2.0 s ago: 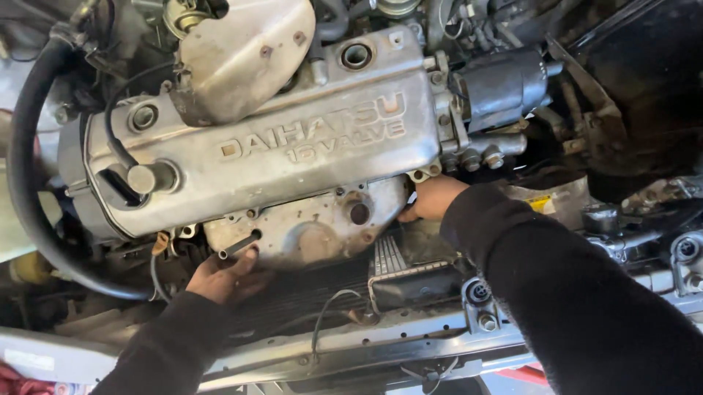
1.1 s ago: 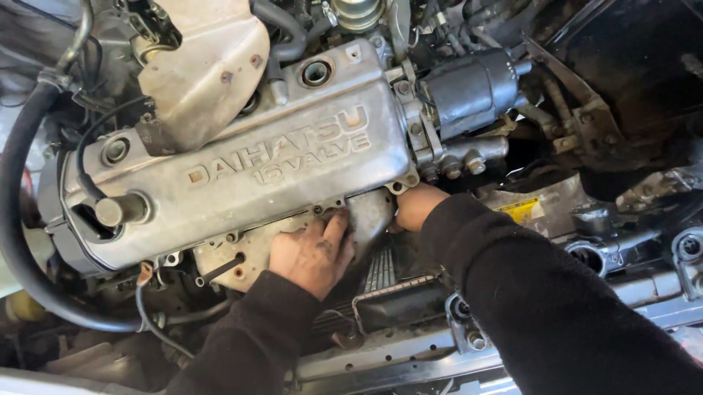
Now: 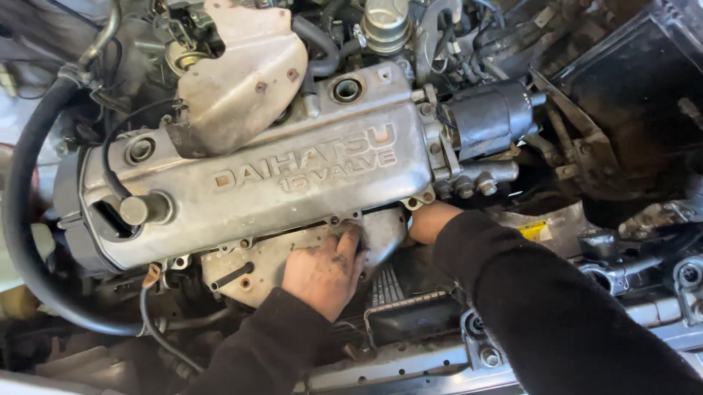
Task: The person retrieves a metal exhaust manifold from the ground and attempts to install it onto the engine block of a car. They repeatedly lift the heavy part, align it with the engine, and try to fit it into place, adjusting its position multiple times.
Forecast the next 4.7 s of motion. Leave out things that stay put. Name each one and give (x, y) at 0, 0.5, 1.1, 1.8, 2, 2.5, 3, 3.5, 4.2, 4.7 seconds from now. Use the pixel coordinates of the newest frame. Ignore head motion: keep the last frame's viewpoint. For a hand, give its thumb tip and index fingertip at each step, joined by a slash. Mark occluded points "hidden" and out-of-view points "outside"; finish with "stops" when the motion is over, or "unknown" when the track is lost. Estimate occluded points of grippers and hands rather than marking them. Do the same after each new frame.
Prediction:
metal exhaust manifold with heat shield: (304, 255) (310, 255) (311, 251) (310, 245) (310, 248) (321, 255) stops
left hand: (365, 256)/(352, 231) (370, 256)/(358, 229) (365, 261)/(363, 226) (355, 257)/(361, 222) (352, 259)/(359, 224) (358, 265)/(367, 231) (371, 256)/(345, 242) (373, 254)/(343, 240) (372, 258)/(347, 229) (375, 256)/(348, 229)

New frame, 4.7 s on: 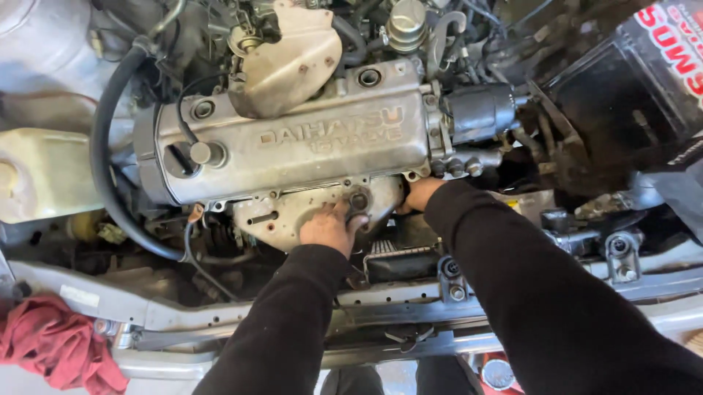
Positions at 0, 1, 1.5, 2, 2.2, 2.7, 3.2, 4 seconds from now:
metal exhaust manifold with heat shield: (316, 215) (313, 201) (300, 194) (335, 208) (342, 211) (331, 218) (321, 232) (328, 205)
left hand: (367, 219)/(345, 195) (340, 249)/(330, 236) (334, 247)/(334, 232) (296, 261)/(288, 246) (315, 256)/(299, 248) (408, 290)/(387, 294) (397, 300)/(381, 289) (344, 268)/(351, 264)
right hand: (401, 214)/(409, 195) (402, 216)/(416, 206) (404, 216)/(417, 204) (418, 217)/(425, 201) (423, 220)/(428, 205) (423, 225)/(425, 205) (421, 230)/(422, 211) (417, 223)/(426, 204)

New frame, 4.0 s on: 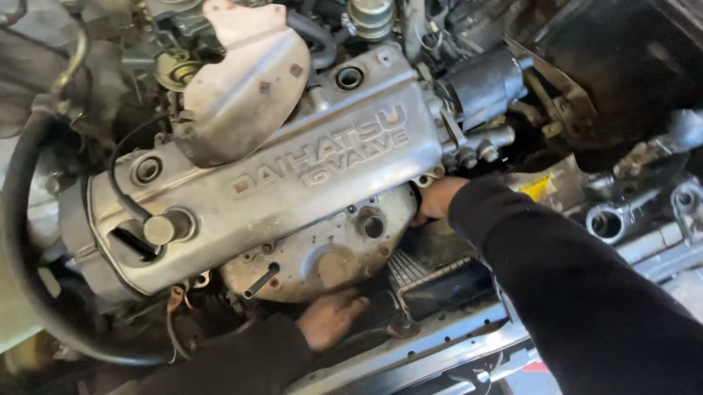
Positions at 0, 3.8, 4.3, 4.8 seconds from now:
metal exhaust manifold with heat shield: (322, 250) (413, 234) (351, 247) (342, 247)
left hand: (358, 314)/(365, 305) (539, 351)/(527, 302) (444, 329)/(418, 296) (430, 295)/(400, 287)
right hand: (420, 240)/(424, 217) (596, 182)/(582, 170) (474, 213)/(459, 199) (439, 218)/(433, 174)

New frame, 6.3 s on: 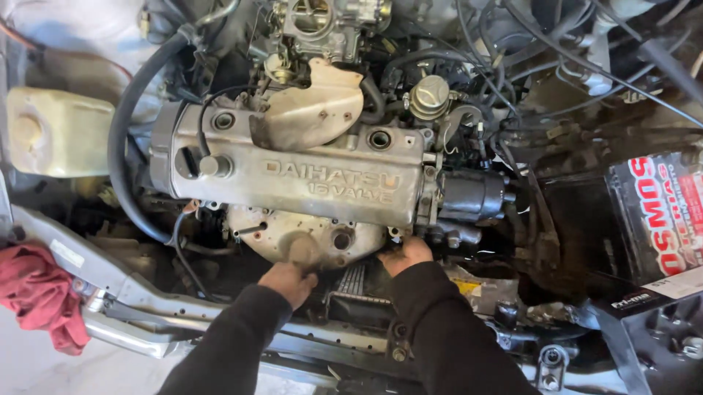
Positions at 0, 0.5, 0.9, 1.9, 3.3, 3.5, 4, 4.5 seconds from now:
metal exhaust manifold with heat shield: (303, 238) (296, 234) (316, 224) (333, 219) (324, 211) (333, 211) (335, 207) (328, 210)
left hand: (311, 278)/(308, 274) (306, 287)/(324, 275) (319, 280)/(325, 272) (324, 236)/(326, 230) (332, 260)/(328, 256) (332, 264)/(328, 260) (351, 267)/(345, 264) (365, 265)/(358, 264)
right hand: (401, 230)/(393, 221) (392, 244)/(396, 236) (391, 248)/(396, 239) (382, 242)/(386, 235) (424, 241)/(421, 240) (433, 239)/(433, 238) (432, 234)/(430, 234) (415, 244)/(425, 242)

